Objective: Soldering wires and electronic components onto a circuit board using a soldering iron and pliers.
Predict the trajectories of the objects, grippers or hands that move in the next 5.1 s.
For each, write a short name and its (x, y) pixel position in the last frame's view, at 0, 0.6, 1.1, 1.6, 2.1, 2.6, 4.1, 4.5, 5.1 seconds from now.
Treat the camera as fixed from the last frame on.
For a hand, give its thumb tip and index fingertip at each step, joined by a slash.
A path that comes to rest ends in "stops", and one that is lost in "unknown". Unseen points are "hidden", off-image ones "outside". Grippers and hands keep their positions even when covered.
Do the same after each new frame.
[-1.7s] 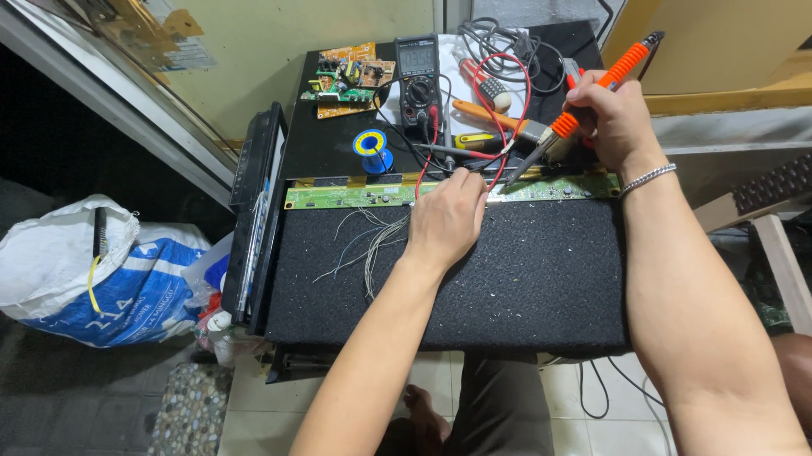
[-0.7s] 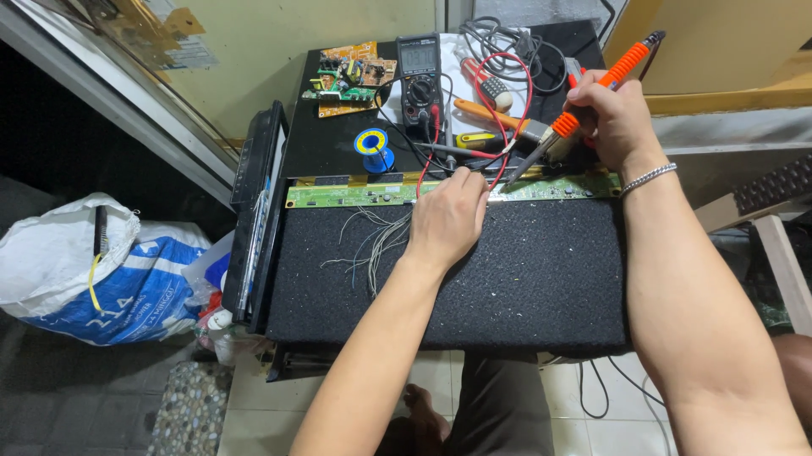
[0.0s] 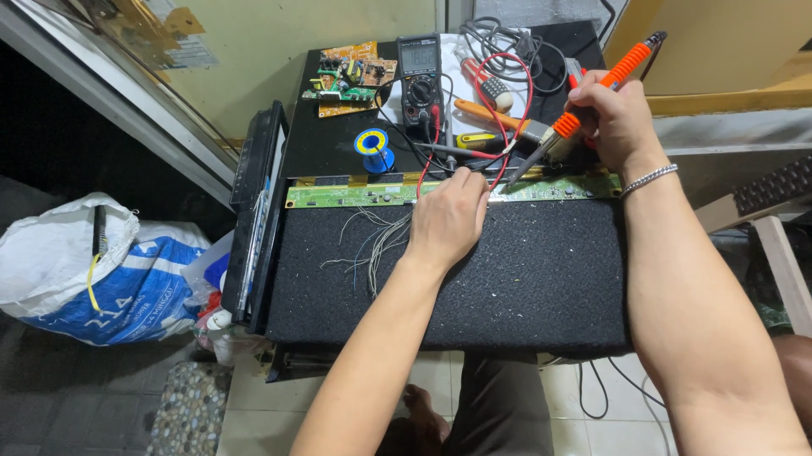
orange soldering iron: (584, 110) (585, 109) (584, 110) (586, 109) (584, 110) (584, 110) (686, 61) (729, 82) (649, 214)
bundle of thin grey wires: (384, 239) (384, 239) (385, 239) (384, 240) (384, 240) (384, 240) (382, 246) (383, 251) (394, 263)
right hand: (573, 96)/(585, 110) (575, 96)/(585, 108) (574, 95)/(588, 110) (577, 94)/(587, 106) (573, 97)/(588, 109) (573, 96)/(591, 109) (696, 50)/(695, 36) (780, 80)/(724, 94) (678, 219)/(659, 220)

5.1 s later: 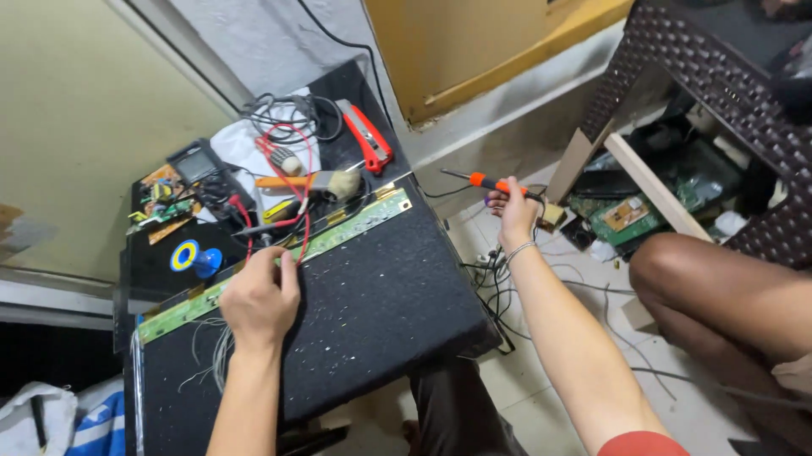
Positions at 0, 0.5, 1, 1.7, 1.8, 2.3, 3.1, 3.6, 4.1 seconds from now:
orange soldering iron: (488, 182) (444, 213) (442, 204) (434, 205) (433, 206) hidden hidden hidden hidden
bundle of thin grey wires: (219, 352) (226, 338) (232, 330) (228, 329) (227, 327) (224, 328) (206, 349) stops
left hand: (288, 256)/(286, 256) (281, 249)/(279, 251) (284, 248)/(283, 248) (285, 248)/(284, 248) (285, 247)/(284, 248) (287, 246)/(287, 246) (286, 259)/(267, 262) (277, 292)/(262, 274) (264, 294)/(262, 279)
right hand: (510, 177)/(500, 183) (463, 205)/(456, 216) (456, 195)/(455, 207) (447, 194)/(455, 208) (447, 194)/(463, 211) (433, 203)/(433, 213) (394, 112)/(394, 102) (338, 148)/(345, 129) (345, 138)/(361, 124)

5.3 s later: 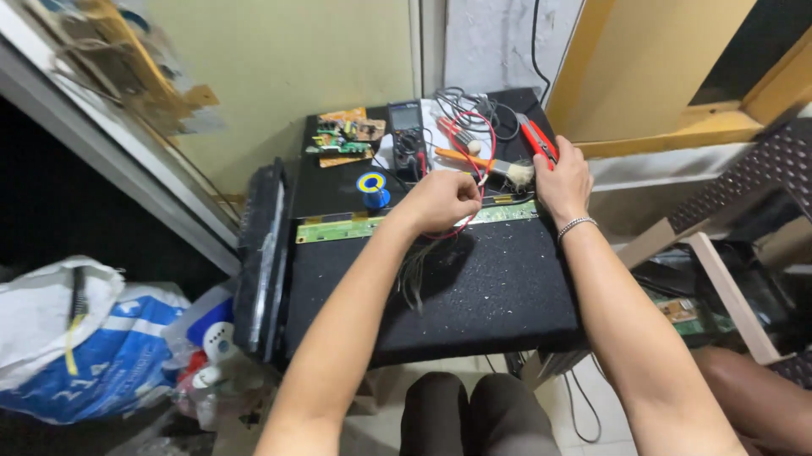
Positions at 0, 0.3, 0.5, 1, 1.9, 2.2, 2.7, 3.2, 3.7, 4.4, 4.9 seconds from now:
red utility knife: (539, 142) (539, 142) (539, 142) (544, 148) (574, 127) (543, 135) (518, 165) (527, 254) (526, 262) stops
bundle of thin grey wires: (414, 263) (411, 266) (409, 264) (400, 286) (415, 276) (412, 276) (399, 296) (390, 279) stops
left hand: (477, 206)/(476, 206) (477, 222)/(472, 224) (469, 216)/(468, 223) (478, 233)/(473, 239) (465, 252)/(458, 259) (457, 254)/(456, 259) stops
right hand: (538, 154)/(558, 138) (542, 168)/(562, 144) (544, 165)/(559, 147) (539, 160)/(558, 162) (564, 129)/(565, 123) (536, 150)/(538, 134) (515, 177)/(514, 151) (484, 249)/(488, 241) (484, 254)/(489, 253) stops

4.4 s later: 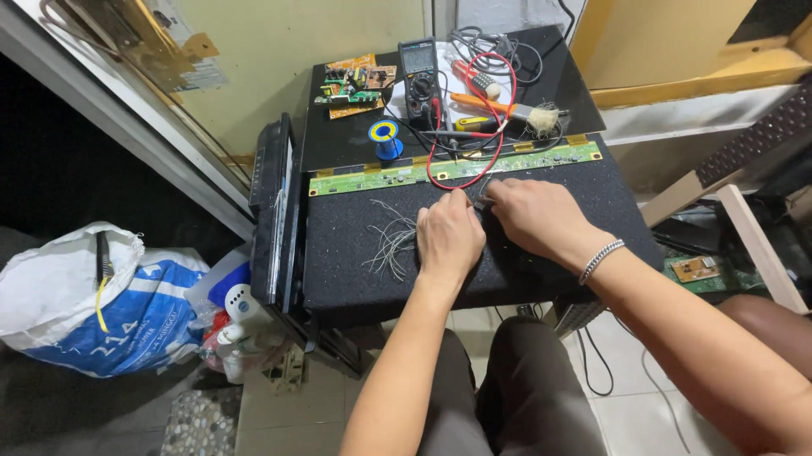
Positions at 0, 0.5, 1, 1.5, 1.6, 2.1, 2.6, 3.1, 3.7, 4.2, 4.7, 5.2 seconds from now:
red utility knife: (535, 215) (537, 219) (541, 224) (548, 208) (544, 176) (536, 162) (551, 147) (549, 161) (554, 143) (541, 114) (594, 86) (576, 87)
bundle of thin grey wires: (397, 237) (398, 237) (401, 239) (366, 233) (337, 216) (357, 124) (357, 131) stops
left hand: (469, 212)/(467, 210) (469, 212)/(467, 211) (469, 212)/(470, 213) (426, 168)/(428, 169) (405, 129)/(404, 130) (332, 5)/(348, 34) (494, 176)/(483, 168) (489, 181)/(478, 183) (502, 159)/(509, 149) (493, 184)/(509, 178) (502, 164)/(512, 161) (508, 159)/(509, 159)
right hand: (497, 207)/(502, 204) (496, 211)/(504, 210) (496, 213)/(501, 216) (508, 183)/(506, 172) (510, 139)/(509, 133) (517, 120)/(511, 125) (549, 94)/(537, 101) (533, 110)/(524, 123) (548, 87)/(533, 93) (535, 62)/(525, 58) (620, 55)/(626, 35) (560, 81)/(569, 56)

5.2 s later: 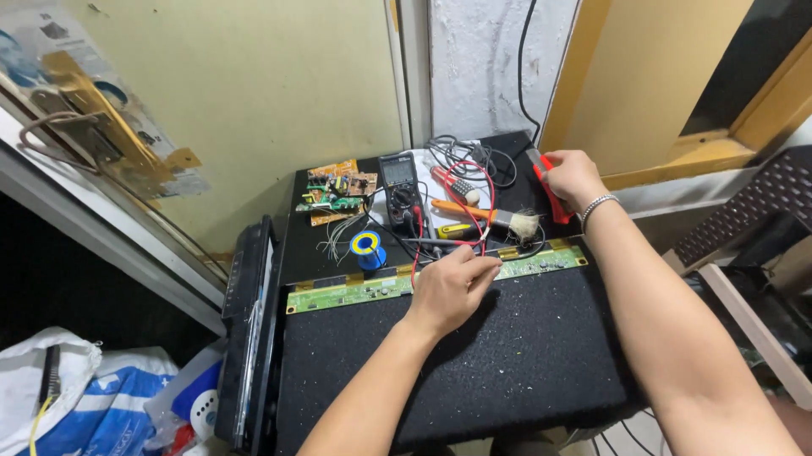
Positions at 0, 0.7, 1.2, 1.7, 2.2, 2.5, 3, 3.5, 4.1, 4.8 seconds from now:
red utility knife: (551, 185) (530, 181) (526, 191) stops
left hand: (496, 270)/(497, 269) (491, 270)/(491, 250) (475, 264)/(477, 262) (480, 259)/(480, 255) (474, 259)/(475, 253) (474, 259)/(474, 254) (470, 257)/(470, 255) (461, 258)/(468, 253) (472, 257)/(471, 254) (466, 252)/(465, 251)
right hand: (535, 180)/(541, 158) (533, 164)/(546, 148) (469, 227)/(458, 220) (490, 244)/(484, 242) (478, 256)/(479, 248) (482, 255)/(484, 248) (479, 258)/(484, 250) (470, 253)/(484, 250) (506, 197)/(512, 201) (500, 195)/(519, 196)

